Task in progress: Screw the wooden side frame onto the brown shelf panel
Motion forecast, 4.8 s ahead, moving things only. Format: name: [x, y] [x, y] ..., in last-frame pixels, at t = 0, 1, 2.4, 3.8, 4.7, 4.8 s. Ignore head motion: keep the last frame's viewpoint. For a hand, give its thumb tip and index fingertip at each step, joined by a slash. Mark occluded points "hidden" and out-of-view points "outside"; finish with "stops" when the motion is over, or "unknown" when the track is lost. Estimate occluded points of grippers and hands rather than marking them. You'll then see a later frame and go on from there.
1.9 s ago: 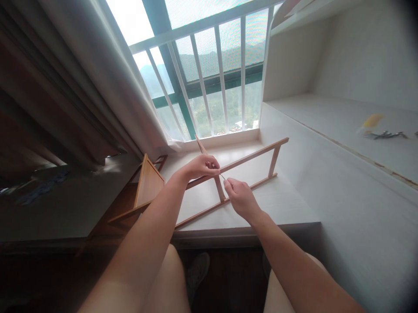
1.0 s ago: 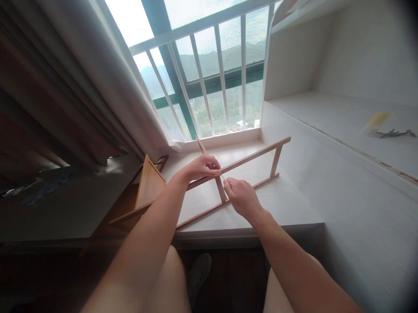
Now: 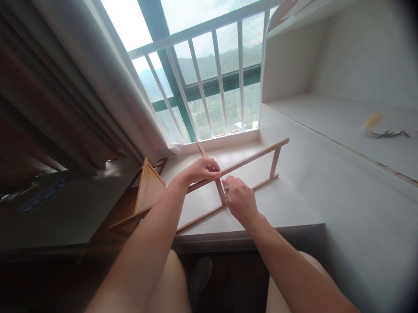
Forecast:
right hand: [225, 182]/[227, 189] [225, 182]/[226, 190] [225, 183]/[226, 190] [224, 180]/[224, 195] [227, 186]/[230, 198] [227, 185]/[230, 196]

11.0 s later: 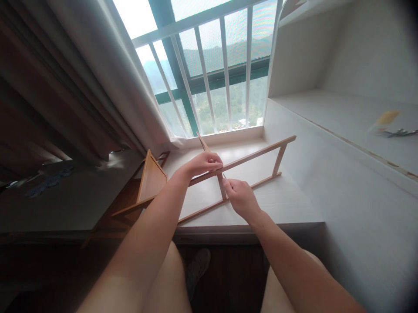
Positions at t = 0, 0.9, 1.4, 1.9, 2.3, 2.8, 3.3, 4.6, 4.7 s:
right hand: [225, 180]/[231, 195] [224, 177]/[226, 188] [221, 174]/[225, 189] [225, 170]/[229, 186] [223, 174]/[230, 187] [229, 179]/[233, 189] [226, 178]/[230, 188] [225, 174]/[229, 188] [225, 174]/[230, 187]

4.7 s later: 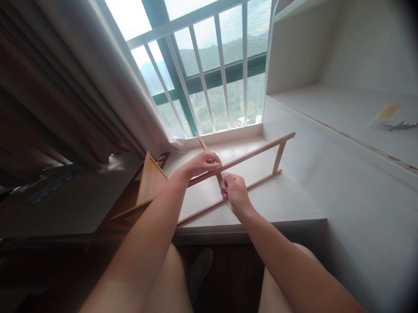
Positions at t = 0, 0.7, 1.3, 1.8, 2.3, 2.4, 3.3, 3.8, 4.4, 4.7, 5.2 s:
right hand: [223, 173]/[229, 187] [227, 178]/[234, 190] [225, 180]/[232, 189] [224, 180]/[232, 189] [224, 177]/[233, 187] [224, 175]/[232, 187] [227, 175]/[233, 189] [224, 178]/[232, 189] [225, 180]/[237, 188] [225, 183]/[235, 191] [225, 176]/[231, 189]

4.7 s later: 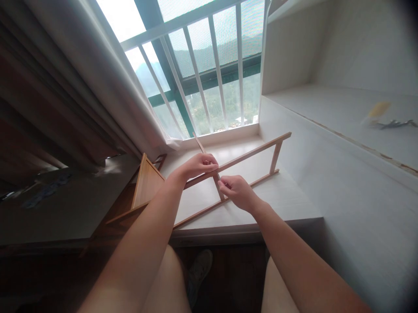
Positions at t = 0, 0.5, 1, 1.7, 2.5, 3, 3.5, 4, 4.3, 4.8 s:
right hand: [222, 185]/[232, 192] [220, 177]/[227, 191] [223, 176]/[228, 191] [221, 180]/[228, 195] [220, 178]/[229, 190] [220, 184]/[232, 190] [220, 183]/[232, 191] [221, 177]/[227, 192] stops

